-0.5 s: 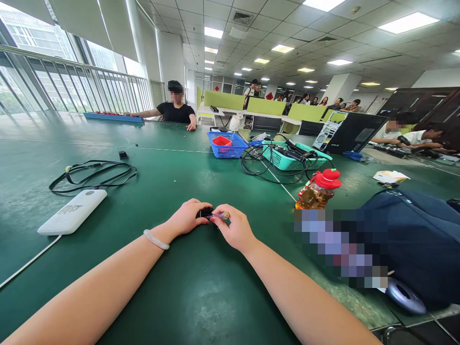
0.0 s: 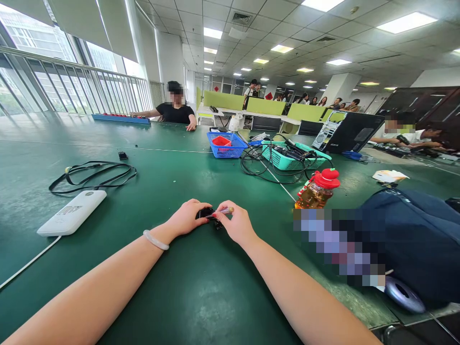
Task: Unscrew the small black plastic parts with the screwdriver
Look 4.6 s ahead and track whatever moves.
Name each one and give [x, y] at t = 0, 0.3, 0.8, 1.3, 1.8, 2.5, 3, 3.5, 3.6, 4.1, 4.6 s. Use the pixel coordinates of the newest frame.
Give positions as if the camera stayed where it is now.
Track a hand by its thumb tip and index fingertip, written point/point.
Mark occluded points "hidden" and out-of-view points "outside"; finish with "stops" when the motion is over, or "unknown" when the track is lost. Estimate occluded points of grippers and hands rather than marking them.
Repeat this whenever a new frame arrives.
small clear-handled screwdriver: [221, 212] [222, 212] [230, 205] [231, 204] [229, 205] [225, 209] [224, 208] [234, 205] [238, 205] [233, 211] [237, 210]
black plastic housing: [206, 213] [205, 213] [206, 213] [207, 214] [207, 214] [207, 214] [207, 213] [208, 215] [208, 215] [208, 215] [212, 223]
left hand: [209, 219]/[212, 208] [209, 220]/[211, 207] [209, 219]/[212, 208] [210, 220]/[213, 209] [210, 220]/[213, 209] [210, 220]/[213, 209] [210, 219]/[214, 209] [202, 207]/[211, 199] [198, 207]/[209, 200] [204, 208]/[209, 206] [219, 233]/[220, 220]
right hand: [214, 212]/[217, 214] [215, 212]/[218, 212] [229, 203]/[233, 196] [228, 202]/[232, 198] [224, 204]/[226, 200] [221, 209]/[221, 205] [219, 209]/[219, 205] [232, 203]/[235, 194] [238, 200]/[242, 192] [233, 202]/[234, 195] [237, 200]/[239, 194]

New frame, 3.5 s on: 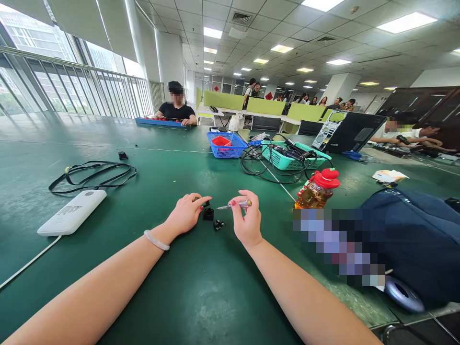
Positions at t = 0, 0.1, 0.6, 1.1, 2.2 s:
small clear-handled screwdriver: [234, 205] [238, 205] [233, 211] [237, 210] [232, 217]
black plastic housing: [208, 215] [208, 215] [208, 215] [212, 223] [99, 258]
left hand: [202, 207]/[212, 199] [198, 207]/[209, 200] [204, 208]/[209, 206] [219, 233]/[220, 220] [100, 258]/[111, 252]

